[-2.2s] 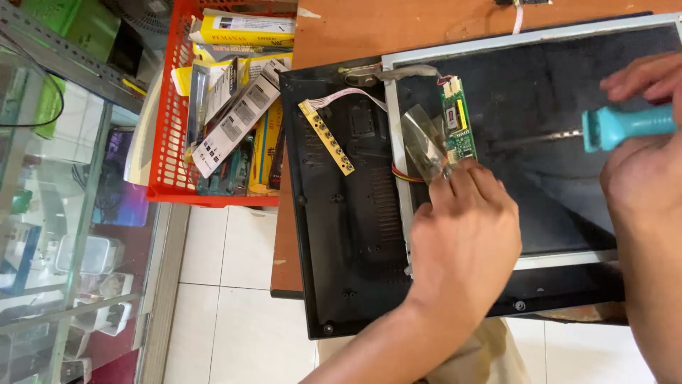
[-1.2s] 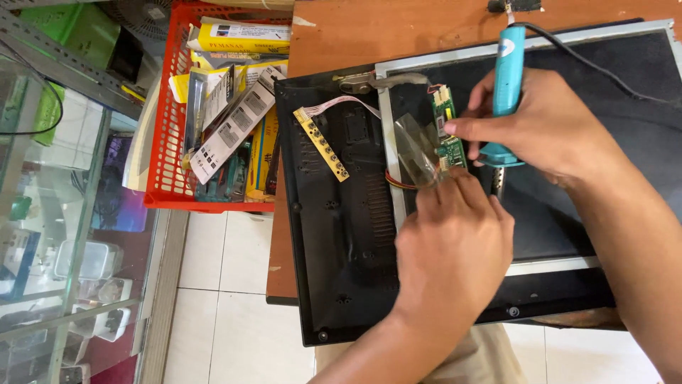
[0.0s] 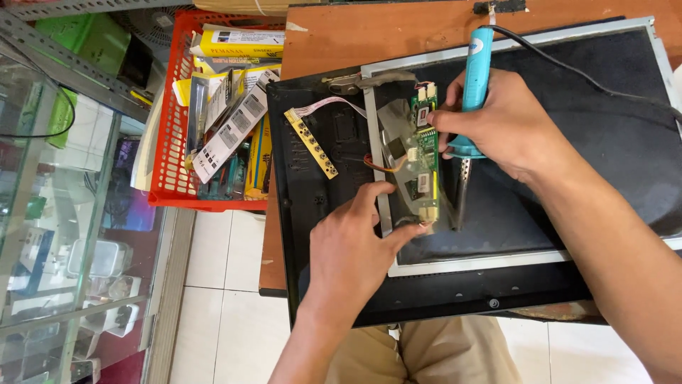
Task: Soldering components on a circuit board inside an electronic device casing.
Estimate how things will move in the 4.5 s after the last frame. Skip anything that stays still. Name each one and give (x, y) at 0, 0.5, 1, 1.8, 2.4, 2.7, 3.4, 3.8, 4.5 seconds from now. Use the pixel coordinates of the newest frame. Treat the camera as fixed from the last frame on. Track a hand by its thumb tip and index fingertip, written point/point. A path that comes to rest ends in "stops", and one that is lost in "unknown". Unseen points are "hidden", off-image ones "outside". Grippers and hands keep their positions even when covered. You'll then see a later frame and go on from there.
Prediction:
teal soldering iron: (470, 123) (468, 124) (466, 126) (465, 130) (465, 137) (528, 86) (555, 134) (545, 125) (526, 133)
clear tape strip: (405, 165) (402, 166) (391, 154) (390, 109) (385, 107) stops
left hand: (427, 231)/(387, 194) (412, 190)/(394, 223) (379, 180)/(379, 210) (416, 126)/(439, 153) (411, 146)/(431, 143) (408, 154)/(433, 145) (382, 167)/(409, 163) (416, 156)/(404, 135) (409, 140)/(404, 139)
right hand: (428, 119)/(450, 112) (425, 119)/(448, 111) (427, 121)/(444, 116) (435, 131)/(440, 126) (436, 130)/(443, 128) (550, 35)/(521, 67) (604, 83)/(577, 105) (601, 76)/(570, 97) (559, 98)/(547, 108)

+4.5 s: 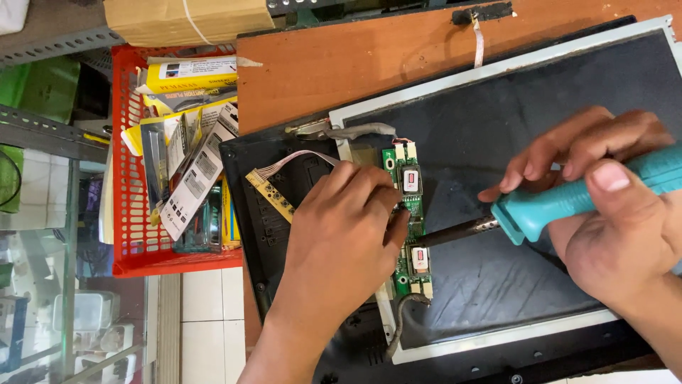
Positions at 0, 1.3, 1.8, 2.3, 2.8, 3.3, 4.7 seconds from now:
teal soldering iron: (549, 207) (545, 209) (555, 199) (541, 192) (541, 194) (541, 196) (533, 192)
left hand: (400, 204)/(393, 203) (399, 205)/(403, 199) (387, 208)/(400, 209) (365, 210)/(393, 213) (372, 211)/(394, 214) (369, 215)/(396, 214) (379, 220)/(397, 224)
right hand: (592, 170)/(571, 171) (592, 170)/(571, 172) (636, 153)/(587, 157) (606, 158)/(579, 161) (600, 165)/(579, 166) (597, 164)/(572, 177) (579, 158)/(562, 162)

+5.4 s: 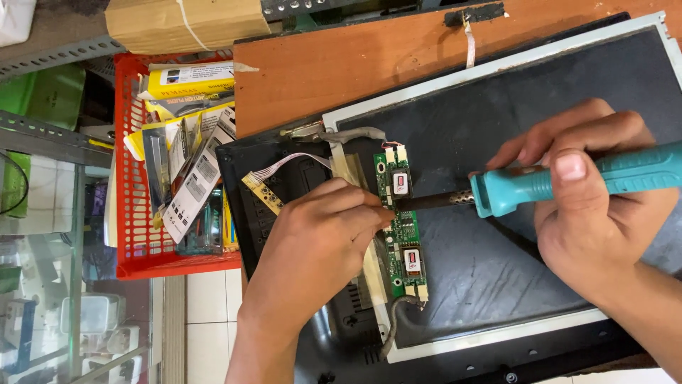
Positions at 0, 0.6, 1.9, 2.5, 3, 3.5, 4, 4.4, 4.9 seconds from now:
teal soldering iron: (524, 189) (524, 198) (526, 209) (537, 213) (526, 213) (525, 211) (524, 211) (524, 222) (523, 220)
left hand: (381, 216)/(384, 227) (364, 222)/(388, 222) (385, 229)/(388, 232) (376, 232)/(379, 238) (386, 237)/(389, 234) (367, 240)/(387, 235) (366, 238)/(398, 235) stops
right hand: (568, 152)/(554, 160) (569, 167)/(550, 174) (565, 181)/(555, 185) (590, 180)/(570, 187) (561, 179)/(547, 182) (558, 176)/(547, 182) (556, 175)/(547, 183) (560, 194)/(550, 195) (556, 188)/(547, 192)

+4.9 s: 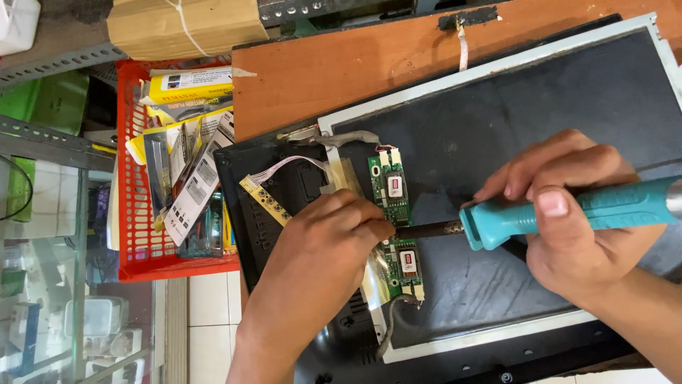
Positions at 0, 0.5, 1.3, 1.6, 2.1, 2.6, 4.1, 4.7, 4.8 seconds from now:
teal soldering iron: (514, 221) (516, 218) (516, 223) (516, 224) (525, 220) (525, 218) (530, 224) stops
left hand: (359, 240)/(390, 234) (355, 244)/(394, 238) (356, 249)/(395, 240) (359, 250)/(397, 242) (354, 250)/(391, 244) (359, 248)/(394, 237) (359, 254)/(395, 236) (360, 244)/(396, 235) (360, 245)/(398, 234)
right hand: (544, 189)/(536, 193) (551, 185)/(541, 190) (549, 189)/(540, 197) (547, 190)/(538, 198) (562, 187)/(549, 195) (560, 183)/(549, 191) (568, 193)/(554, 201) (578, 188)/(558, 199) (572, 188)/(555, 198)

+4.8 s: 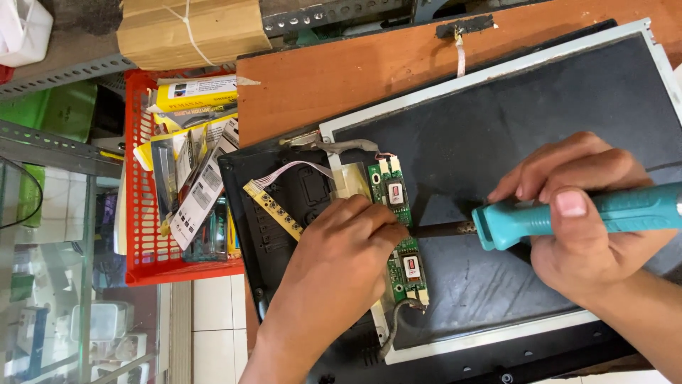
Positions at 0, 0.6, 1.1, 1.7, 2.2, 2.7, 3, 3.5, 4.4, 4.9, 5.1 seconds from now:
left hand: (361, 248)/(398, 237) (363, 249)/(399, 238) (368, 241)/(401, 238) (364, 250)/(401, 242) (364, 247)/(396, 244) (359, 255)/(396, 242) (363, 251)/(396, 243) (361, 255)/(398, 242) (363, 252)/(397, 240) (359, 255)/(396, 244) (356, 253)/(391, 249)

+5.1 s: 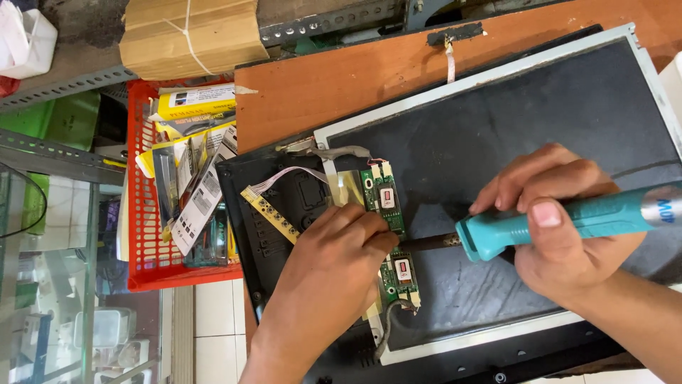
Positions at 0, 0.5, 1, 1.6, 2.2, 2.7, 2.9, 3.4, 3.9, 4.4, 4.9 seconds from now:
teal soldering iron: (510, 233) (509, 231) (508, 231) (511, 224) (514, 223) (511, 216) (510, 216) (511, 211) (517, 207) (511, 206) (512, 205)
left hand: (351, 255)/(384, 251) (355, 257)/(388, 246) (352, 259)/(383, 249) (356, 241)/(389, 230) (356, 239)/(383, 235) (359, 240)/(391, 226) (356, 242)/(389, 230) (356, 244)/(388, 229) (357, 244)/(390, 229) (360, 238)/(390, 228) (356, 246)/(393, 227)
right hand: (538, 200)/(528, 210) (534, 201)/(524, 208) (532, 202)/(525, 209) (536, 191)/(527, 200) (546, 195)/(532, 198) (538, 186)/(528, 196) (538, 186)/(528, 196) (536, 178)/(526, 188) (551, 172)/(541, 182) (539, 170)/(532, 182) (541, 168)/(532, 178)

